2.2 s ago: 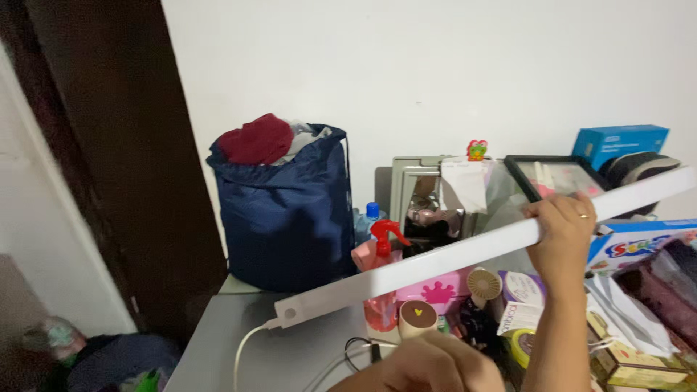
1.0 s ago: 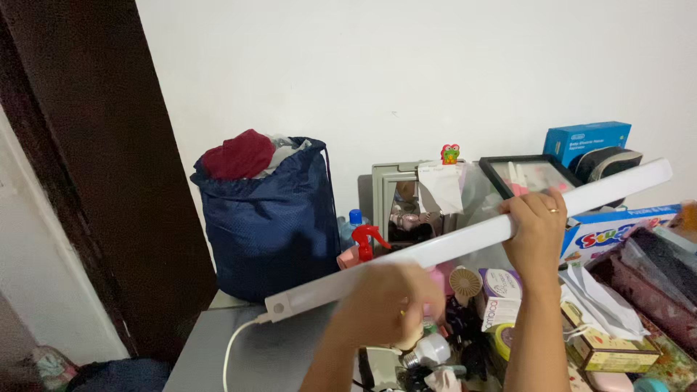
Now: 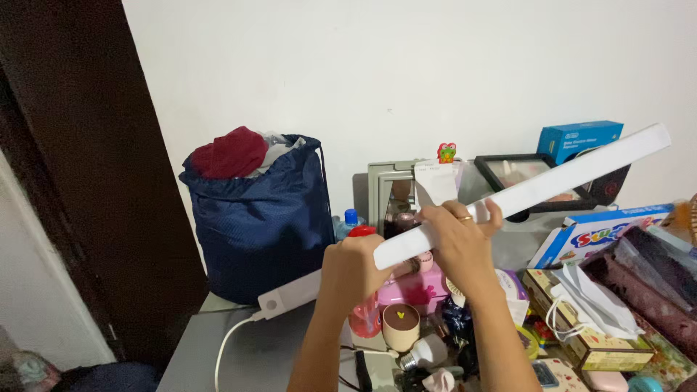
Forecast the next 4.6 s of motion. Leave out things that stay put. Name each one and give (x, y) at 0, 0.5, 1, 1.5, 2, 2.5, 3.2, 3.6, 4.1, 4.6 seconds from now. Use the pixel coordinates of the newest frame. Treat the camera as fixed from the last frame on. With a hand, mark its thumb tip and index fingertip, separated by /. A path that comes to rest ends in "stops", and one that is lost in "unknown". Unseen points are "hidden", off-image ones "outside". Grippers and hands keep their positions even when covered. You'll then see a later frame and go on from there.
long white LED light bar with cable: (463, 220) (450, 236) (422, 227) (443, 233) (465, 236) (471, 218) (449, 218) (450, 224) (448, 224) (455, 224)
small crumpled white tissue: hidden hidden hidden hidden hidden (545, 227) hidden hidden (484, 264) (461, 229)
left hand: (393, 263)/(381, 257) (385, 276)/(372, 256) (374, 262)/(368, 237) (379, 270)/(372, 239) (401, 269)/(398, 243) (409, 260)/(402, 221) (395, 257)/(391, 221) (396, 259)/(392, 225) (396, 260)/(391, 224) (401, 263)/(388, 225)
right hand: (436, 232)/(422, 218) (503, 229)/(501, 192) (499, 259)/(508, 232) (465, 292)/(466, 267) (469, 287)/(469, 264) (532, 235)/(561, 216) (489, 286)/(486, 253) (482, 291)/(474, 268) (485, 282)/(478, 258) (470, 236)/(472, 218)

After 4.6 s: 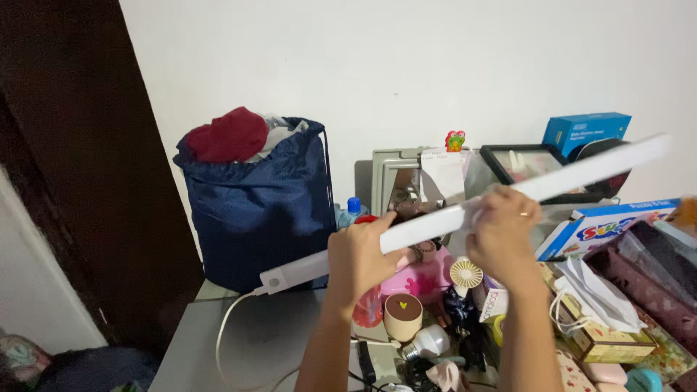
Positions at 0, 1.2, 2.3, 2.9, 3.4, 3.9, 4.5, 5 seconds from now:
long white LED light bar with cable: (463, 216) (475, 214) (448, 226) (459, 222) (454, 226) (460, 217) (454, 221) (444, 216)
left hand: (406, 254)/(394, 215) (411, 258)/(401, 217) (406, 256)/(397, 229) (397, 249)/(395, 230) (399, 251)/(395, 240) (385, 253)/(385, 236) (374, 253)/(375, 239) (367, 251)/(368, 232)
right hand: (477, 228)/(481, 209) (469, 216)/(453, 199) (467, 217)/(451, 206) (492, 213)/(474, 197) (490, 211)/(474, 198) (429, 229)/(410, 212) (498, 203)/(487, 184) (396, 235)/(381, 209)

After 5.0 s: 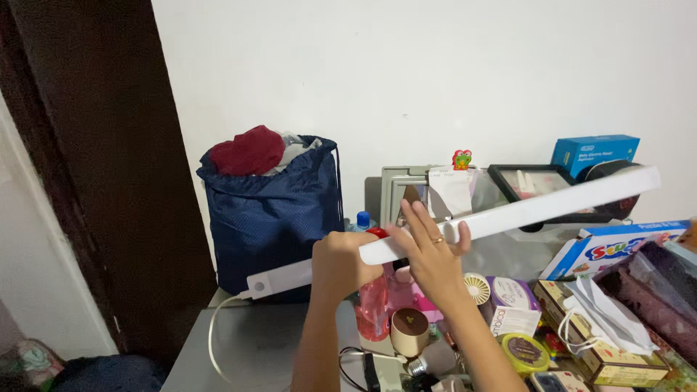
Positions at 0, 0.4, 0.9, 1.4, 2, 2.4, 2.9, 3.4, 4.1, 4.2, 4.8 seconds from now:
long white LED light bar with cable: (454, 231) (462, 224) (458, 219) (456, 215) (445, 208) (465, 206) (471, 205) (464, 213) (465, 233) (466, 230) (449, 233)
small crumpled white tissue: hidden hidden (550, 218) (504, 220) (505, 200) (491, 211) (510, 209) (506, 209) (611, 217) (619, 215) (583, 212)
left hand: (378, 262)/(379, 244) (395, 268)/(394, 247) (406, 253)/(401, 227) (411, 252)/(405, 230) (404, 246)/(395, 224) (415, 249)/(408, 226) (413, 249)/(405, 227) (414, 253)/(405, 231) (392, 266)/(390, 241) stops
right hand: (407, 248)/(393, 222) (492, 211)/(485, 197) (542, 218)/(573, 211) (505, 208)/(503, 198) (521, 204)/(509, 215) (489, 209)/(480, 201) (506, 222)/(511, 197) (500, 214)/(497, 200) (597, 217)/(595, 209) (604, 219)/(603, 216) (608, 218)/(597, 219)

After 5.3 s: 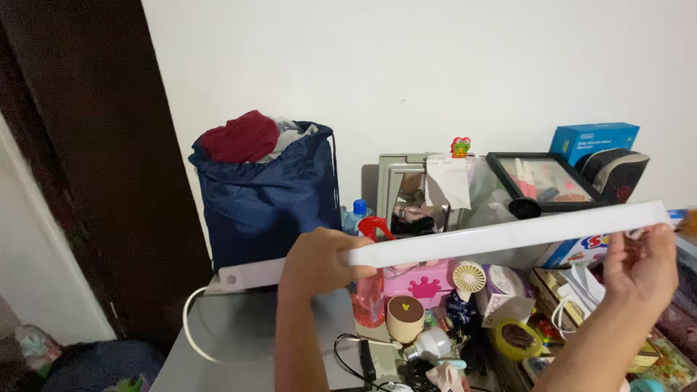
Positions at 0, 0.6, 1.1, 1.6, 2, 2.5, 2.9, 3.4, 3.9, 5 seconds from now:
long white LED light bar with cable: (446, 245) (462, 239) (466, 254) (458, 224) (433, 220) (450, 235) (451, 237) (443, 218) (456, 210) (474, 211)
small crumpled white tissue: (644, 230) (621, 216) (620, 201) (619, 184) (534, 170) (668, 193) (687, 204) (537, 173) (523, 168) (575, 167)
left hand: (372, 273)/(371, 247) (398, 272)/(398, 247) (392, 282)/(402, 253) (394, 257)/(394, 234) (384, 241)/(380, 228) (388, 254)/(386, 233) (383, 252)/(381, 237) (395, 241)/(390, 228) (397, 241)/(390, 225) (404, 251)/(388, 235)
right hand: (662, 230)/(655, 220) (611, 210)/(612, 209) (661, 232)/(662, 223) (595, 202)/(604, 177) (532, 205)/(526, 171) (639, 228)/(649, 193) (647, 235)/(674, 202) (533, 207)/(528, 168) (520, 211)/(513, 167) (559, 205)/(564, 166)

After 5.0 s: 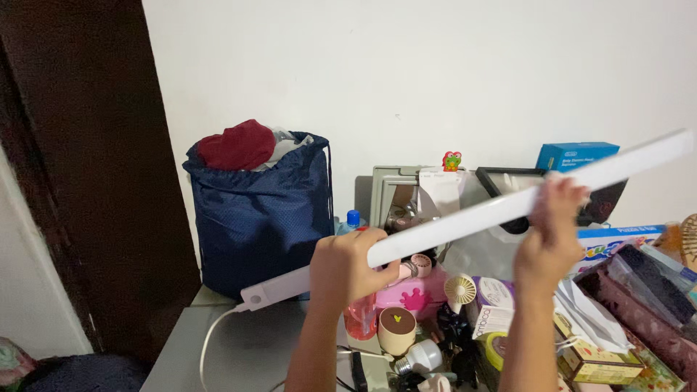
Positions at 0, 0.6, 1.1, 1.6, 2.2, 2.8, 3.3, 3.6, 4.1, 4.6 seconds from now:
long white LED light bar with cable: (466, 222) (445, 223) (446, 215) (464, 217) (444, 199) (448, 211) (468, 208) (458, 224) (434, 221) (450, 220)
small crumpled white tissue: (561, 181) (515, 182) (495, 194) (531, 196) (425, 210) (467, 197) (419, 215) (502, 201) (441, 207) (450, 206)
left hand: (399, 261)/(384, 245) (384, 251)/(381, 244) (380, 248)/(378, 240) (397, 258)/(387, 245) (375, 243)/(369, 237) (381, 243)/(377, 242) (389, 246)/(383, 239) (392, 255)/(389, 240) (382, 252)/(381, 239) (384, 248)/(383, 239)
right hand: (547, 217)/(551, 180) (513, 221)/(512, 181) (490, 210)/(504, 188) (523, 207)/(533, 203) (430, 229)/(432, 211) (472, 222)/(473, 195) (429, 243)/(414, 219) (516, 220)/(508, 196) (449, 237)/(437, 208) (465, 236)/(452, 208)

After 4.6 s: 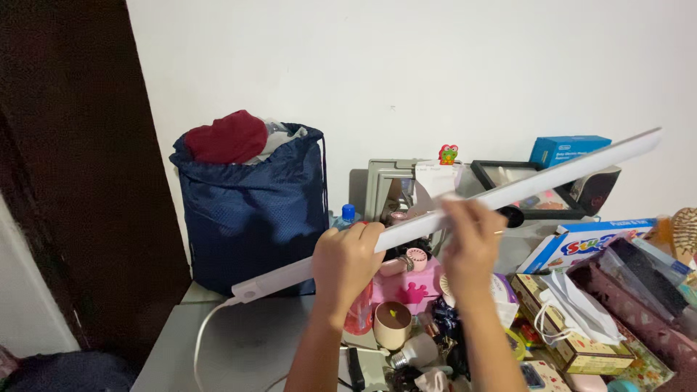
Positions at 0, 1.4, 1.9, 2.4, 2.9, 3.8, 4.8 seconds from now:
long white LED light bar with cable: (446, 215) (450, 223) (439, 207) (464, 205) (464, 207) (496, 192) (517, 194)
small crumpled white tissue: (446, 200) (535, 186) (426, 198) (495, 189) (511, 190) (450, 203) (506, 191)
left hand: (379, 243)/(379, 234) (385, 251)/(377, 243) (373, 242)/(370, 235) (379, 245)/(375, 237) (387, 250)/(381, 239) (400, 262)/(390, 223) (397, 283)/(404, 263)
right hand: (461, 231)/(449, 203) (534, 211)/(536, 184) (432, 232)/(424, 204) (496, 215)/(499, 188) (506, 207)/(518, 186) (445, 218)/(446, 202) (496, 204)/(494, 184)

